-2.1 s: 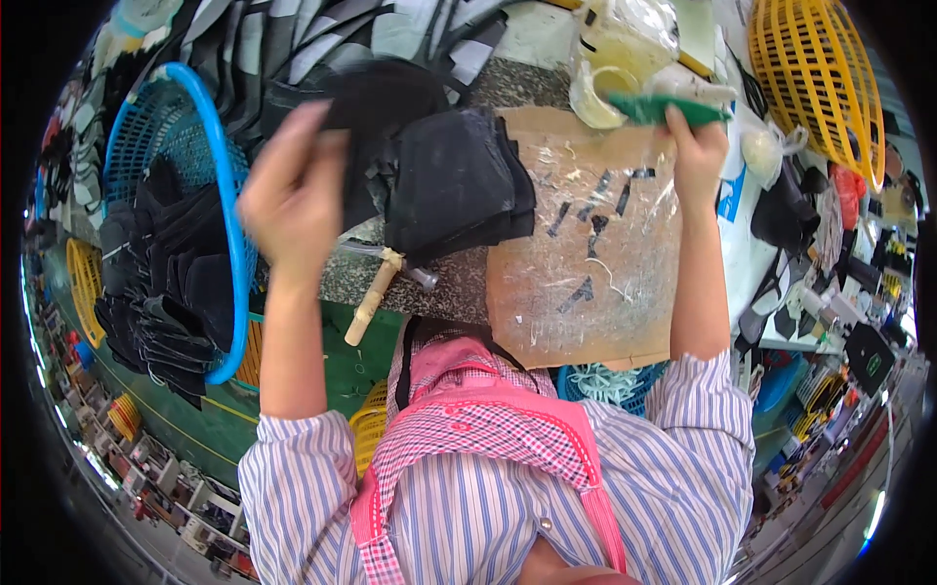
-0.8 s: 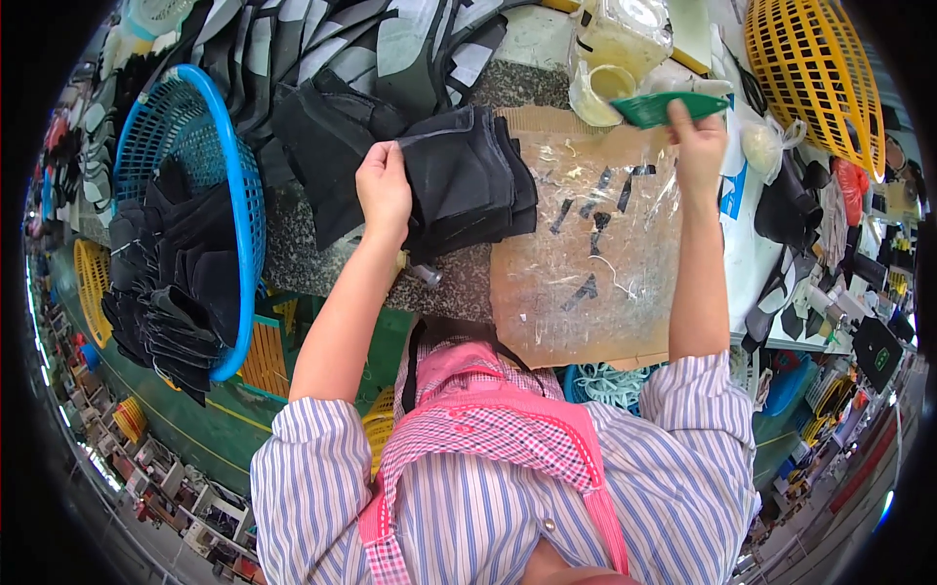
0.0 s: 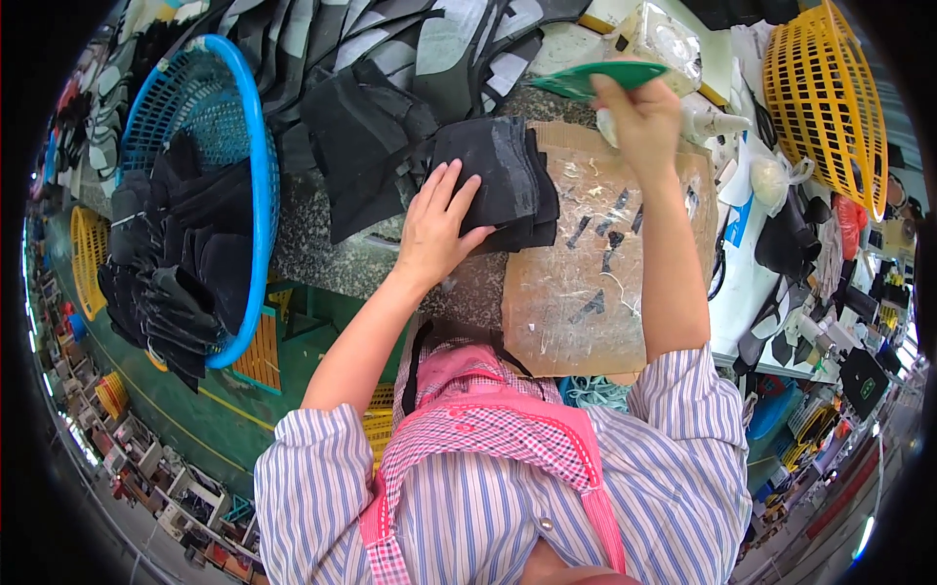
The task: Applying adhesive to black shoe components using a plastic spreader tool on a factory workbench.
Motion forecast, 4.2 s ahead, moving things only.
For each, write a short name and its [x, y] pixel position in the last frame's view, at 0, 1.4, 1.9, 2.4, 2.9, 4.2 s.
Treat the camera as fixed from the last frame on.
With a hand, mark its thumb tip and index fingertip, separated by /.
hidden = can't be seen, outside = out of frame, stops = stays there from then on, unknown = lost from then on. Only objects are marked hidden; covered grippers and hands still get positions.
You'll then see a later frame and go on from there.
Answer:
green plastic spreader: [600, 78] [567, 131] [585, 135] [574, 211] [661, 157] [648, 169]
black shoe piece: [483, 173] [493, 182] [317, 86] [353, 123] [353, 123] hidden
black shoe piece: hidden hidden [479, 175] [479, 175] [479, 175] [433, 136]
left hand: [482, 228]/[478, 179] [481, 157]/[467, 146] [334, 156]/[332, 125] [480, 224]/[487, 191] [445, 161]/[444, 160] [381, 147]/[380, 129]
right hand: [596, 88]/[595, 82] [570, 143]/[570, 139] [587, 136]/[585, 132] [582, 203]/[583, 194] [666, 156]/[657, 156] [636, 174]/[634, 172]

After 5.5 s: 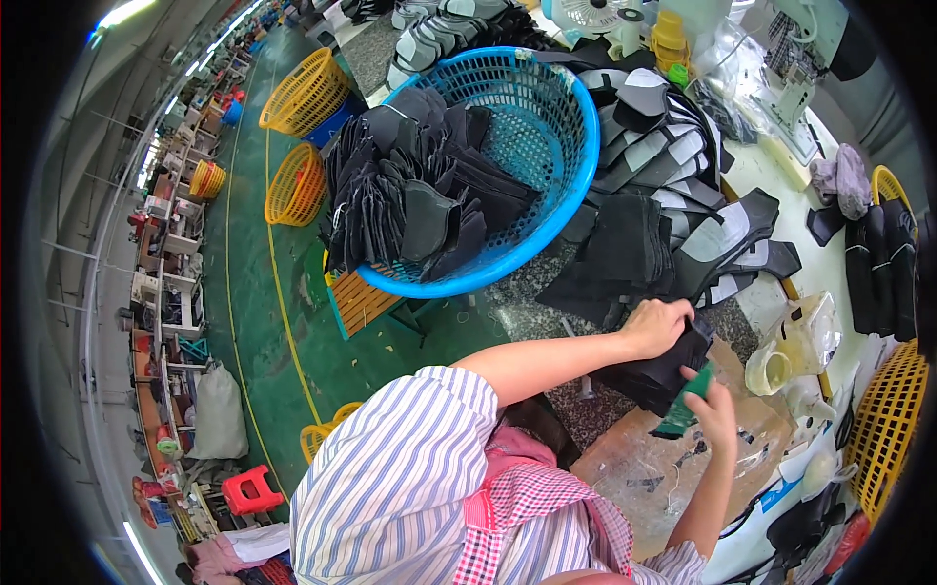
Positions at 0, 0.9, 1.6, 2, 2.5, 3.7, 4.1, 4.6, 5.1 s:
green plastic spreader: [685, 402] [730, 343] [721, 334] [783, 386] [724, 329] [769, 383] [714, 332] [696, 394] [699, 360]
black shoe piece: [671, 357] [663, 347] [662, 349] [684, 347] [660, 265] [660, 265] [660, 265] [660, 265] hidden
black shoe piece: hidden hidden hidden hidden [667, 347] [642, 348] [652, 358] [650, 351] [624, 247]
left hand: [682, 317]/[688, 314] [663, 338]/[668, 312] [667, 338]/[666, 306] [655, 319]/[656, 300] [641, 379]/[662, 362] [659, 311]/[657, 323] [652, 340]/[656, 326] [648, 329]/[654, 318] [632, 382]/[655, 361]
right hand: [698, 400]/[695, 382] [730, 344]/[731, 339] [724, 336]/[724, 335] [791, 390]/[788, 395] [722, 333]/[726, 330] [775, 386]/[773, 385] [713, 344]/[717, 336] [707, 395]/[711, 387] [703, 372]/[708, 366]

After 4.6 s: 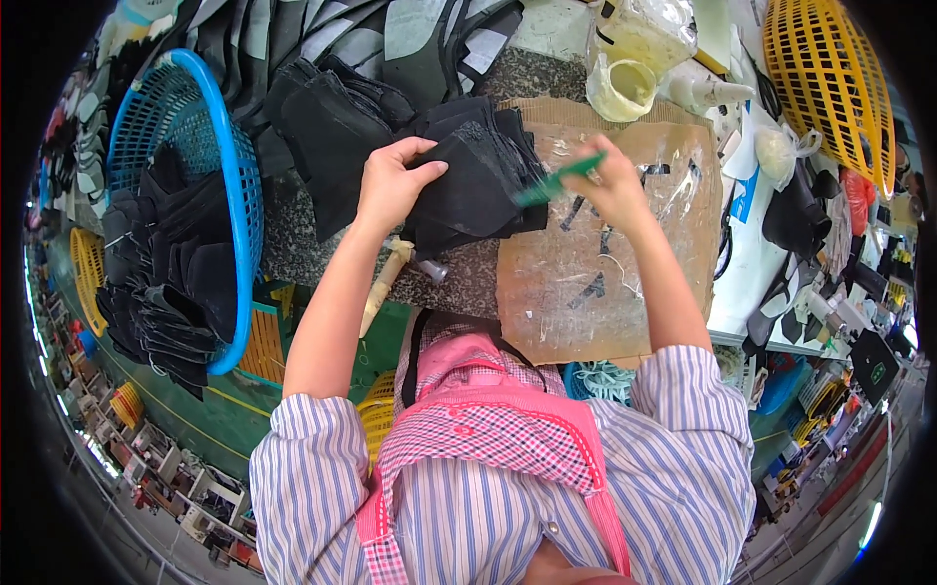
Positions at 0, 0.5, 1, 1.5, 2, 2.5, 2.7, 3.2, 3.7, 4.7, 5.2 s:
green plastic spreader: [559, 180] [528, 145] [537, 218] [676, 94] [701, 128] [577, 104] [534, 94] [573, 182] [576, 117] [558, 140] [657, 102]
black shoe piece: [466, 181] [330, 124] [330, 124] [330, 124] [330, 124] [330, 124] [330, 124] [330, 124] [330, 124] hidden hidden
black shoe piece: hidden [474, 163] [467, 156] [476, 142] [190, 56] [481, 155] [485, 163] [481, 165] [256, 86] [311, 106] [311, 106]
left hand: [441, 164]/[439, 148] [477, 225]/[478, 188] [438, 149]/[434, 145] [398, 98]/[407, 93] [174, 96]/[187, 75] [475, 147]/[463, 116] [471, 150]/[466, 120] [467, 151]/[460, 128] [303, 143]/[289, 126] [482, 181]/[481, 174] [428, 139]/[432, 131]
right hand: [573, 171]/[571, 160] [545, 153]/[544, 143] [542, 211]/[526, 184] [691, 97]/[689, 104] [709, 124]/[703, 123] [583, 102]/[579, 93] [539, 104]/[536, 98] [579, 176]/[577, 172] [569, 122]/[567, 115] [557, 160]/[556, 151] [665, 107]/[671, 101]

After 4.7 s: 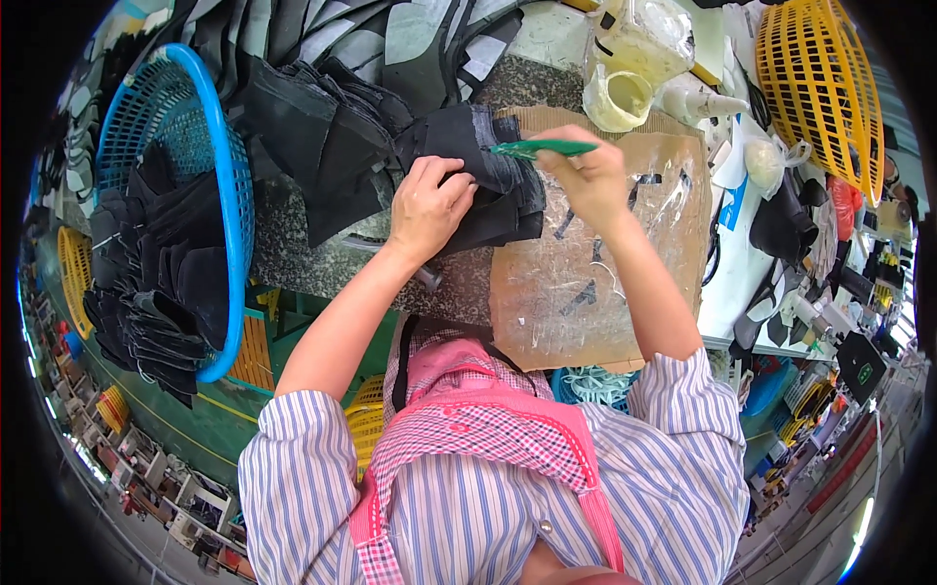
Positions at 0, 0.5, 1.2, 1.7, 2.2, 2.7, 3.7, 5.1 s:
green plastic spreader: [543, 148] [640, 106] [556, 138] [538, 140] [620, 191] [671, 128] [521, 192] [525, 172]
black shoe piece: [457, 152] [461, 165] [459, 184] [469, 187] [388, 147] [298, 130] [298, 130] hidden
black shoe piece: hidden hidden hidden hidden [464, 199] [464, 199] [182, 126] [454, 188]
left hand: [466, 190]/[465, 182] [413, 149]/[416, 141] [446, 152]/[448, 151] [446, 170]/[445, 156] [320, 185]/[306, 172] [480, 201]/[481, 162] [139, 167]/[166, 119] [445, 168]/[430, 155]
right hand: [542, 168]/[541, 158] [649, 111]/[655, 105] [560, 133]/[555, 126] [544, 162]/[543, 159] [618, 190]/[618, 186] [679, 121]/[677, 120] [526, 183]/[510, 178] [528, 173]/[529, 164]

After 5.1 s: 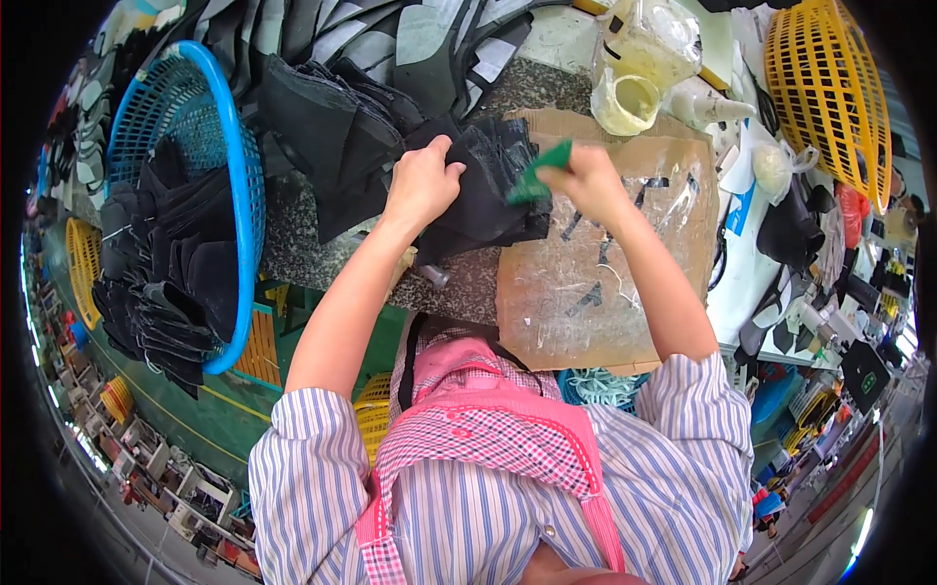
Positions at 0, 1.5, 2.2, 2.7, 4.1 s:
green plastic spreader: [539, 174] [535, 218] [535, 132] [544, 253] [544, 160]
black shoe piece: [468, 187] [315, 120] hidden hidden hidden
black shoe piece: hidden [465, 178] [318, 116] stops
left hand: [460, 167]/[446, 153] [443, 177]/[446, 158] [471, 256]/[480, 232] [476, 249]/[476, 236] [468, 153]/[456, 152]
right hand: [542, 175]/[543, 167] [536, 202]/[519, 198] [530, 151]/[532, 144] [552, 247]/[547, 240] [540, 153]/[541, 144]

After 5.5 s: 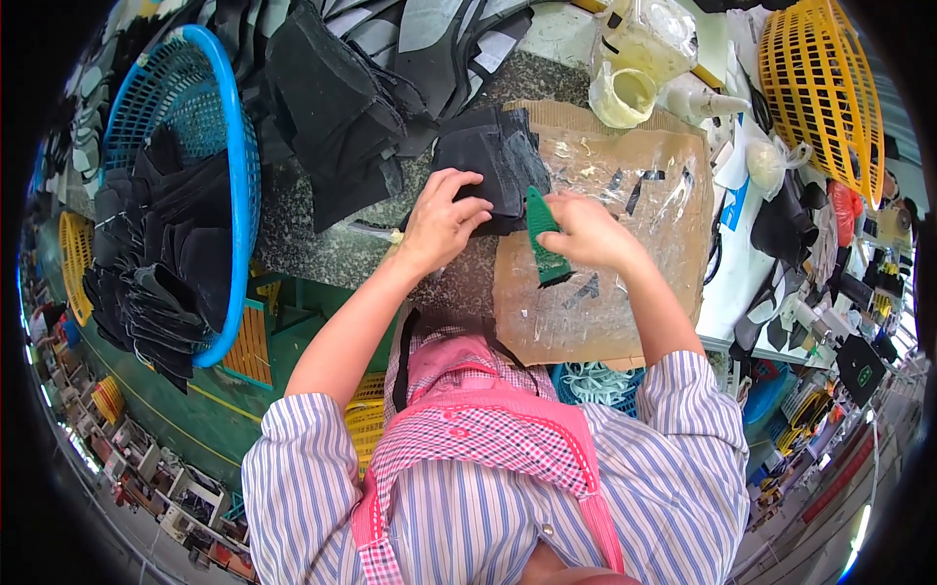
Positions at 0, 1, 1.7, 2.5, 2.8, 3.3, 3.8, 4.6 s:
green plastic spreader: [545, 238] [543, 140] [618, 184] [528, 124] [552, 213] [659, 101] [545, 107] [607, 150]
black shoe piece: [477, 168] [492, 175] [472, 158] [325, 81] stops
black shoe piece: hidden hidden hidden [481, 158] [484, 157] [493, 180] [489, 175] [430, 119]
left hand: [486, 220]/[488, 196] [476, 169]/[466, 134] [445, 170]/[442, 150] [492, 213]/[498, 184] [476, 184]/[475, 167] [481, 152]/[478, 135] [468, 160]/[476, 119] [394, 150]/[382, 133]
right hand: [548, 239]/[539, 219] [553, 138]/[553, 129] [621, 184]/[621, 171] [537, 133]/[542, 120] [556, 213]/[550, 194] [673, 101]/[674, 104] [545, 113]/[544, 106] [604, 151]/[600, 143]

